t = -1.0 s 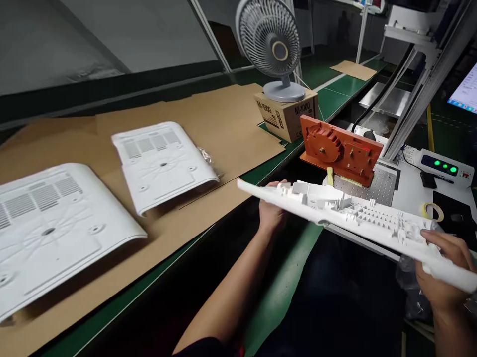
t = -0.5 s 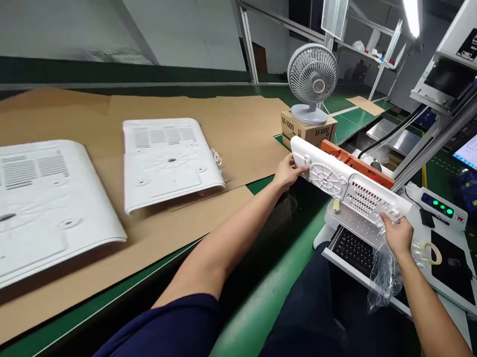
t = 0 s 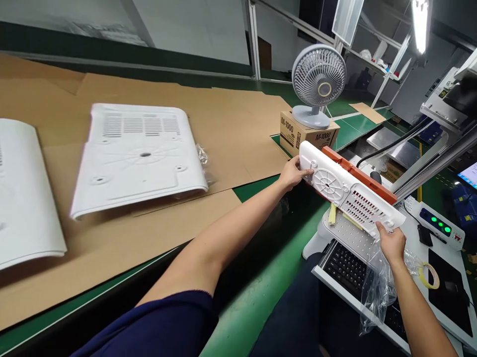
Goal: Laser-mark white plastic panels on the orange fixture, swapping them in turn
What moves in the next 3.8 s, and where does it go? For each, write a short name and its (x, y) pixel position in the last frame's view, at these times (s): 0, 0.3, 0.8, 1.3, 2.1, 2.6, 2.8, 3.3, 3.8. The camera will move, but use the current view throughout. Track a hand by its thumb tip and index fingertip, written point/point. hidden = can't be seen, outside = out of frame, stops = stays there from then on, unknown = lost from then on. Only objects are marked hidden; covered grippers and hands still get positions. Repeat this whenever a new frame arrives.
clear plastic bag: (379, 288) (379, 281) (383, 275) (396, 317) outside outside outside outside outside
left hand: (316, 172)/(308, 159) (319, 170)/(313, 160) (319, 169)/(311, 159) (319, 195)/(313, 187) (404, 346)/(401, 318) outside outside (380, 340)/(373, 336) outside
right hand: (378, 220)/(384, 227) (383, 218)/(388, 222) (382, 215)/(389, 217) (397, 244)/(399, 242) outside outside (377, 352)/(366, 346) (392, 345)/(389, 330) (374, 344)/(369, 323)

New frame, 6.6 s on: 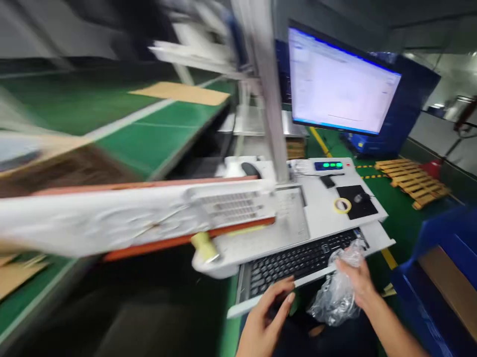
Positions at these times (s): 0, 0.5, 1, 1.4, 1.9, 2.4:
white vented plastic panel: (164, 216) (164, 216) (180, 205) (182, 204) (175, 203) (160, 231)
clear plastic bag: hidden (310, 242) (280, 222) (281, 222) (280, 223) (288, 240)
left hand: (293, 296)/(295, 289) (100, 266)/(83, 264) (83, 219)/outside (82, 217)/(39, 222) (67, 218)/(32, 224) unknown

